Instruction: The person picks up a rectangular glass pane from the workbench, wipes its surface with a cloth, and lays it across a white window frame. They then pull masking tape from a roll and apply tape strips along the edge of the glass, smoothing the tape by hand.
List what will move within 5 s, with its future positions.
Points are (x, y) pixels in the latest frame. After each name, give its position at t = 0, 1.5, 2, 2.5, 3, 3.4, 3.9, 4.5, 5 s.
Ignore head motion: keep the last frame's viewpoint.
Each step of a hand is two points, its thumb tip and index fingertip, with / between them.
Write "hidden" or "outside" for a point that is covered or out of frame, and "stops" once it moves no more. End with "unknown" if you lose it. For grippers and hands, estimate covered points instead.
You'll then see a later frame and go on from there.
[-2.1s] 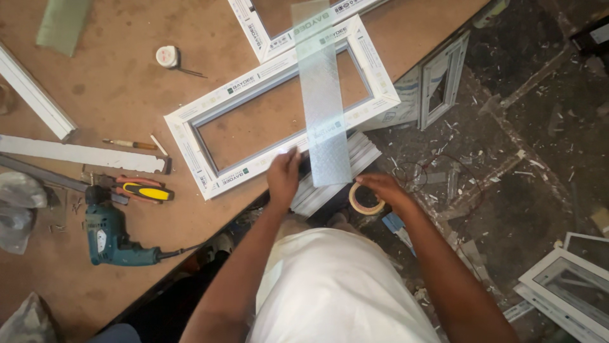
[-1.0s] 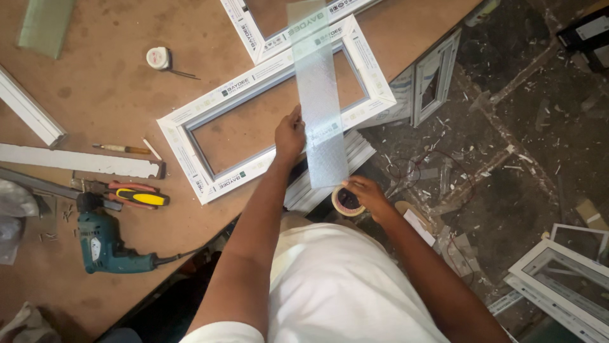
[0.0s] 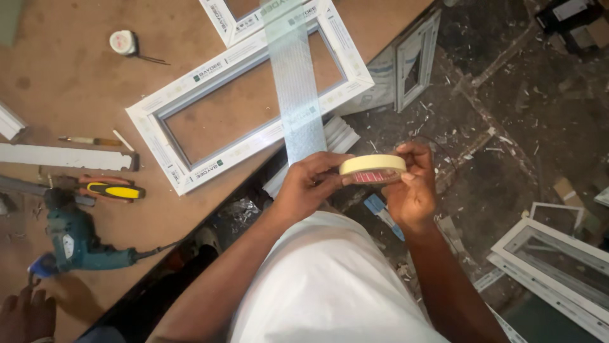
roll of cream masking tape: (373, 170) (368, 155) (363, 144) (353, 137) (349, 143) (348, 145) (329, 140) (348, 120) (356, 125)
left hand: (347, 184)/(352, 158) (332, 147)/(343, 138) (326, 138)/(331, 136) (332, 145)/(332, 144) (321, 136)/(326, 146) (318, 137)/(326, 138) (293, 120)/(316, 124) (338, 162)/(334, 135) (336, 165)/(334, 145)
right hand: (405, 175)/(402, 145) (396, 159)/(381, 156) (388, 134)/(374, 133) (391, 127)/(374, 123) (383, 134)/(369, 132) (378, 145)/(365, 141) (355, 164)/(338, 154) (353, 159)/(343, 140) (352, 164)/(347, 149)

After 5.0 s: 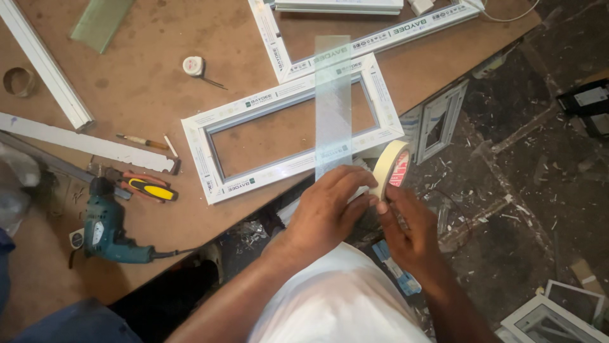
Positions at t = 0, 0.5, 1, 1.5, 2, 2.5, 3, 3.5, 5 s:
roll of cream masking tape: (391, 170) (389, 169) (391, 172) (386, 170) (376, 178) (364, 178) hidden hidden (379, 186)
left hand: (369, 201)/(371, 184) (368, 200)/(368, 184) (364, 197)/(370, 187) (369, 196)/(374, 178) (352, 195)/(349, 190) (352, 194)/(344, 182) (341, 170)/(337, 168) unknown
right hand: (382, 203)/(379, 190) (380, 202)/(378, 188) (380, 200)/(380, 183) (380, 193)/(380, 176) (371, 200)/(370, 185) (365, 196)/(360, 179) unknown

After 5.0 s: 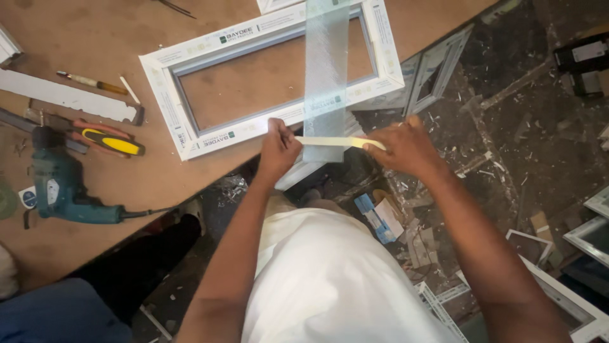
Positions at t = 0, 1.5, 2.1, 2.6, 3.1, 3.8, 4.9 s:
roll of cream masking tape: (374, 147) (355, 138) (359, 142) (358, 144) (356, 143) (362, 144) (349, 141)
long frosted glass pane: (325, 65) (325, 65) (325, 65) (319, 71) (322, 74) (328, 78) (331, 73)
left hand: (296, 140)/(284, 132) (307, 136)/(311, 134) (290, 145)/(291, 141) (307, 143)/(309, 144) (303, 143)/(308, 143) (302, 143)/(305, 146) (303, 145)/(305, 152)
right hand: (364, 148)/(366, 140) (348, 141)/(351, 133) (350, 146)/(354, 137) (348, 147)/(350, 139) (346, 147)/(348, 140) (350, 145)/(357, 145) (337, 145)/(334, 142)

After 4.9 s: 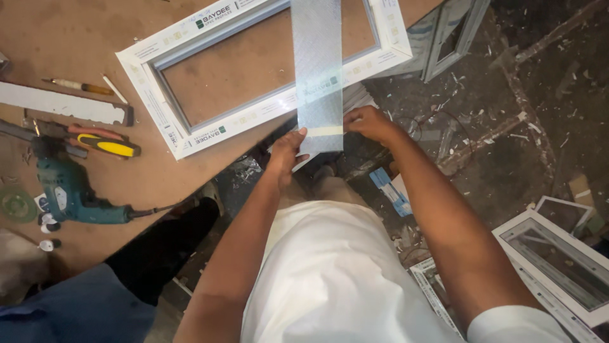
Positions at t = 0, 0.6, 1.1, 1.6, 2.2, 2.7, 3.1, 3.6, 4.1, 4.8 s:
roll of cream masking tape: (354, 122) (351, 135) hidden hidden hidden (313, 149) (310, 146) (301, 147) (294, 149) (291, 151)
long frosted glass pane: (318, 55) (320, 57) (321, 54) (324, 58) (332, 67) (333, 68) (334, 66) stops
left hand: (303, 131)/(306, 138) (305, 132)/(310, 136) (292, 127)/(306, 131) (324, 145)/(321, 124) (324, 149)/(331, 138) (315, 153)/(316, 141) (300, 155)/(301, 142) (291, 155)/(290, 141) (280, 161)/(282, 147) (277, 163)/(279, 149)
right hand: (341, 128)/(339, 124) (342, 126)/(344, 121) (349, 123)/(342, 123) (346, 132)/(343, 130) (360, 142)/(356, 139) stops

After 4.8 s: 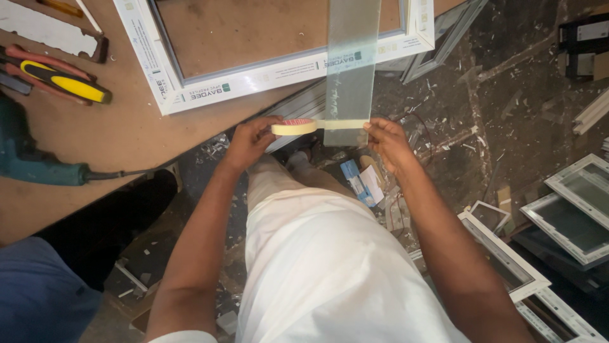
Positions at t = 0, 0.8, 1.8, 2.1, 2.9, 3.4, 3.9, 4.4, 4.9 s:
roll of cream masking tape: (293, 127) (296, 127) (322, 128) (329, 127) (371, 126) (389, 124) (400, 123) (400, 120) (397, 116)
left hand: (276, 137)/(280, 122) (279, 138)/(281, 120) (326, 144)/(328, 135) (327, 137)/(331, 137) stops
right hand: (367, 125)/(362, 125) (365, 115)/(363, 109) (329, 142)/(330, 128) (331, 138)/(343, 134) (362, 131)/(383, 136) (380, 129)/(399, 134) (390, 128)/(413, 135) (392, 125)/(412, 131) (384, 122)/(396, 118)

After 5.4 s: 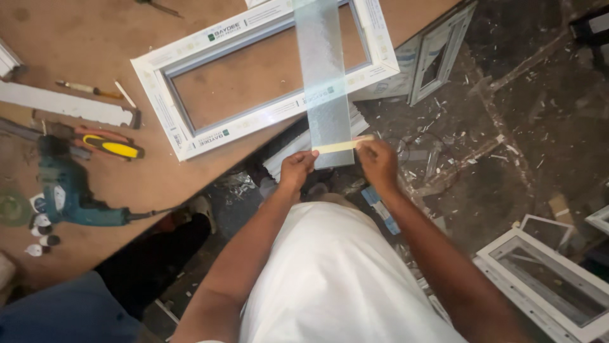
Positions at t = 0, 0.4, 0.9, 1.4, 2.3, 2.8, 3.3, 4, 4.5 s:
roll of cream masking tape: (364, 141) (352, 145) (348, 143) (346, 140) (350, 136) (354, 135) hidden hidden hidden
left hand: (316, 153)/(317, 157) (325, 152)/(315, 162) (325, 145)/(312, 156) (316, 143)/(315, 148) (312, 141)/(312, 147) (311, 146)/(311, 148) (309, 154)/(303, 149) (327, 139)/(320, 140) (332, 138)/(323, 142)
right hand: (359, 147)/(359, 141) (342, 144)/(349, 146) (342, 140)/(348, 143) (348, 141)/(349, 139) (348, 138)/(348, 137) (351, 135)/(350, 125) (343, 140)/(341, 137) (347, 144)/(344, 144) (347, 138)/(340, 142)

